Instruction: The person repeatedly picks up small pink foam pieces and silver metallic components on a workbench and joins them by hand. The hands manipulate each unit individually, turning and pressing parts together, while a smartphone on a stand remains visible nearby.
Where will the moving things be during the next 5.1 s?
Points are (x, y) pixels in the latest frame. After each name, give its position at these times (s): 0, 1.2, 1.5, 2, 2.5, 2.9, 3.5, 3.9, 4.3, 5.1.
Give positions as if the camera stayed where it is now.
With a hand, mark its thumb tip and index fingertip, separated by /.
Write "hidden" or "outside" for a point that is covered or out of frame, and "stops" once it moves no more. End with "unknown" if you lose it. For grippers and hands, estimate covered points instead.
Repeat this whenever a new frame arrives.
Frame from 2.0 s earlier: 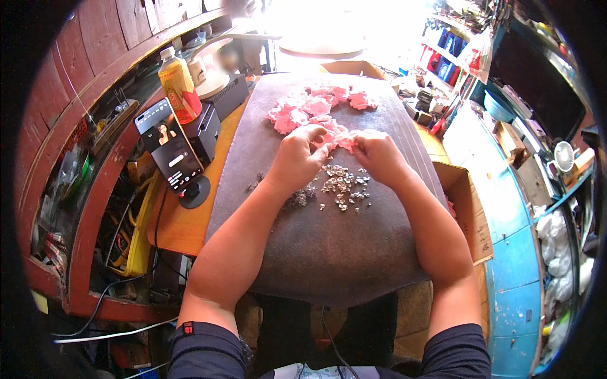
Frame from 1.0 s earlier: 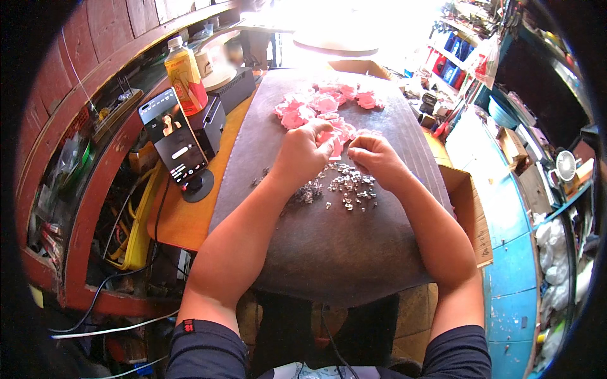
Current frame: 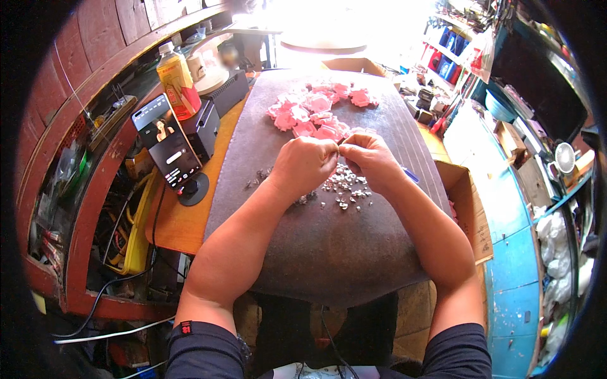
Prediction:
left hand: (336, 154)/(331, 153) (332, 143)/(334, 131) (335, 144)/(336, 131) (334, 146)/(335, 135) (335, 142)/(335, 127) (336, 149)/(334, 130) stops

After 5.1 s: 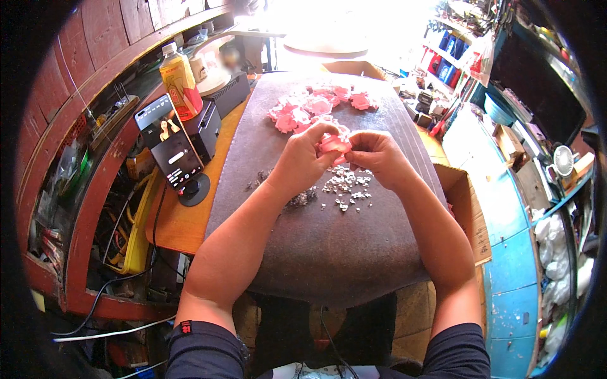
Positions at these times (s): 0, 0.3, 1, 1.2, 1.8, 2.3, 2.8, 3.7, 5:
pink flower-shaped piece: (335, 147) (334, 147) (334, 147) (334, 148) (306, 117) (313, 130) (328, 173) (332, 153) (331, 148)
left hand: (336, 152)/(336, 135) (336, 151)/(334, 134) (338, 151)/(336, 135) (338, 151)/(336, 136) (309, 119)/(302, 106) (311, 120)/(309, 113) (338, 158)/(333, 152) (331, 142)/(335, 134) (326, 137)/(331, 130)
right hand: (342, 155)/(342, 153) (343, 155)/(342, 153) (342, 155)/(341, 154) (342, 156)/(340, 153) (326, 174)/(326, 171) (334, 156)/(333, 158) (340, 151)/(339, 154) (340, 156)/(342, 156) (338, 165)/(336, 159)

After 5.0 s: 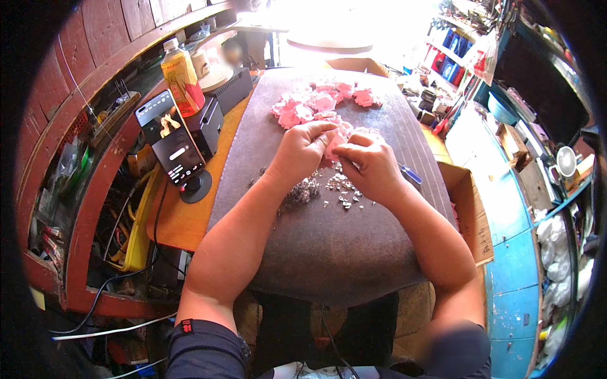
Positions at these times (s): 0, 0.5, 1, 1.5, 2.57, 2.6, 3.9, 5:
pink flower-shaped piece: (334, 145) (340, 138) (338, 136) (471, 110) hidden hidden hidden hidden
pink flower-shaped piece: hidden hidden hidden hidden (325, 123) (324, 124) (333, 170) (340, 146)
left hand: (329, 134)/(335, 127) (341, 144)/(341, 121) (340, 141)/(335, 121) (312, 122)/(311, 115) (319, 118)/(318, 111) (317, 116)/(317, 110) (340, 153)/(341, 148) (337, 140)/(336, 128)
right hand: (341, 162)/(339, 156) (342, 147)/(339, 147) (345, 145)/(341, 148) (396, 106)/(386, 92) (333, 151)/(331, 149) (333, 154)/(330, 151) (344, 151)/(343, 151) (345, 151)/(348, 154)

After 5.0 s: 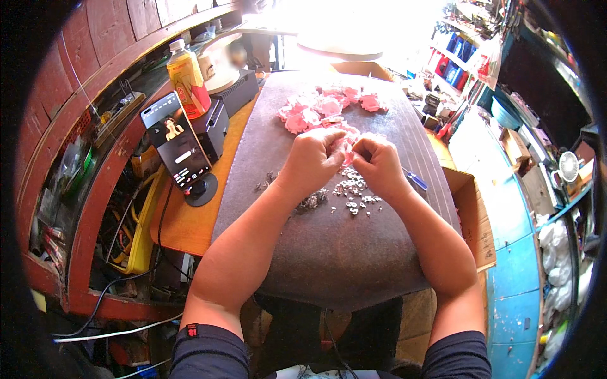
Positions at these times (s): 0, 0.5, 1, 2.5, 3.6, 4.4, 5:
pink flower-shaped piece: (347, 152) (347, 151) (342, 146) (343, 150) (325, 139) hidden hidden
left hand: (345, 145)/(344, 133) (341, 145)/(346, 132) (342, 154)/(344, 129) (346, 155)/(347, 136) (328, 131)/(326, 125) (347, 164)/(346, 158) (346, 166)/(345, 161)
right hand: (353, 156)/(355, 159) (350, 152)/(351, 152) (351, 150)/(348, 148) (348, 158)/(346, 155) (345, 158)/(346, 159) (350, 159)/(351, 159) (351, 161)/(352, 160)

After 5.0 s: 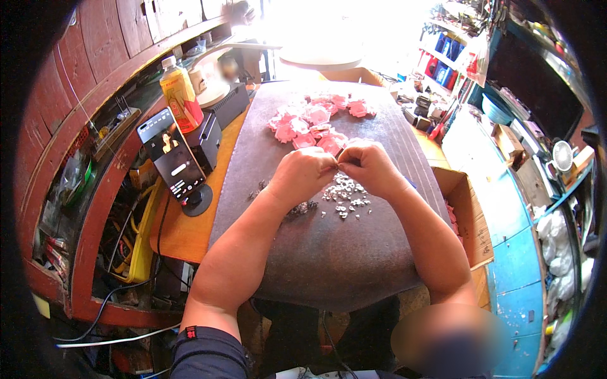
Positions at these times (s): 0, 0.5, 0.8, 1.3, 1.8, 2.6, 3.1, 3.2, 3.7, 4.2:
pink flower-shaped piece: hidden hidden (331, 158) (330, 158) (329, 151) (330, 147) (332, 145) (354, 123) hidden hidden
pink flower-shaped piece: hidden hidden hidden hidden hidden hidden hidden hidden (360, 147) (338, 146)
left hand: (334, 172)/(333, 167) (332, 168)/(334, 160) (324, 153)/(333, 142) (325, 153)/(334, 141) (322, 146)/(329, 137) (330, 155)/(331, 134) (329, 150)/(321, 128) (325, 142)/(311, 124) (317, 145)/(311, 130) (331, 140)/(334, 145)
right hand: (340, 167)/(340, 166) (342, 162)/(342, 160) (341, 158)/(340, 157) (336, 164)/(338, 165) (339, 162)/(338, 158) (333, 157)/(331, 159) (334, 153)/(333, 156) (360, 130)/(355, 134) (366, 152)/(370, 139) (348, 153)/(341, 141)

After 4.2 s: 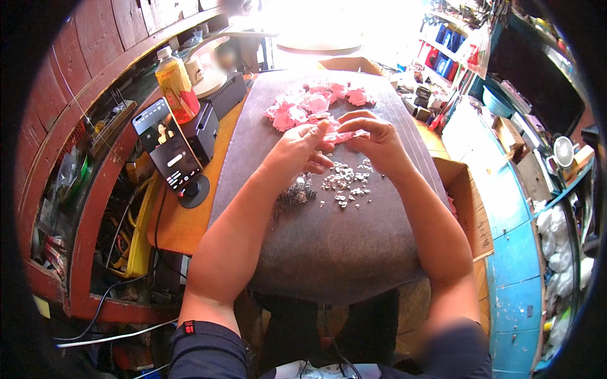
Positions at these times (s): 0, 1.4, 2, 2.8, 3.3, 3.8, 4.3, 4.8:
pink flower-shaped piece: (337, 135) (317, 135) (319, 136) (320, 138) (319, 139) (322, 140) stops
left hand: (329, 128)/(332, 133) (314, 128)/(314, 123) (315, 132)/(315, 123) (317, 133)/(315, 123) (317, 134)/(315, 124) (320, 135)/(319, 124) (324, 138)/(323, 129) (324, 136)/(320, 124)
right hand: (347, 141)/(340, 129) (348, 150)/(349, 149) (354, 157)/(354, 156) (355, 160)/(357, 155) (354, 152)/(354, 151) (349, 144)/(349, 144) (351, 136)/(349, 140) (345, 140)/(342, 143)

